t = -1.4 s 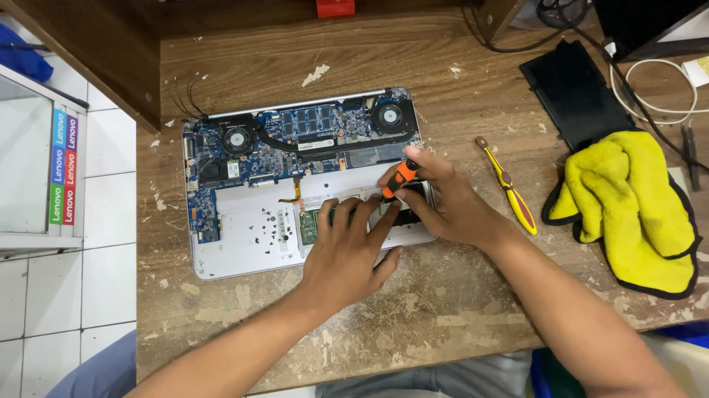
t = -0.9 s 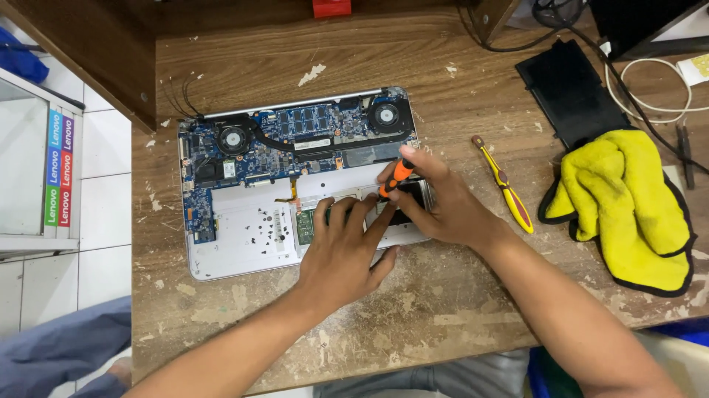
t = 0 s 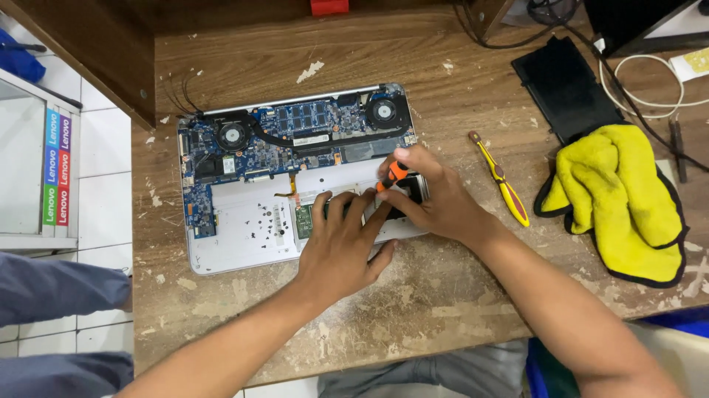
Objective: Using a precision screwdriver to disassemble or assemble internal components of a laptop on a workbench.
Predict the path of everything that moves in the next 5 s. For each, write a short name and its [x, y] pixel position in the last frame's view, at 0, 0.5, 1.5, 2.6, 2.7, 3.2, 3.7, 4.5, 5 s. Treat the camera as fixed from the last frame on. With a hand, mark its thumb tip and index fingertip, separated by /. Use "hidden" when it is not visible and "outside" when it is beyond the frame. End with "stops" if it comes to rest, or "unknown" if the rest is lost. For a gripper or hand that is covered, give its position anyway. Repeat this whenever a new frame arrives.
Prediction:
right hand: [383, 195]/[394, 147] [384, 198]/[390, 157] [393, 193]/[402, 151] [392, 191]/[401, 151] [394, 191]/[402, 149] [392, 195]/[404, 149] [392, 192]/[406, 144] [392, 187]/[410, 139] [398, 183]/[419, 133]

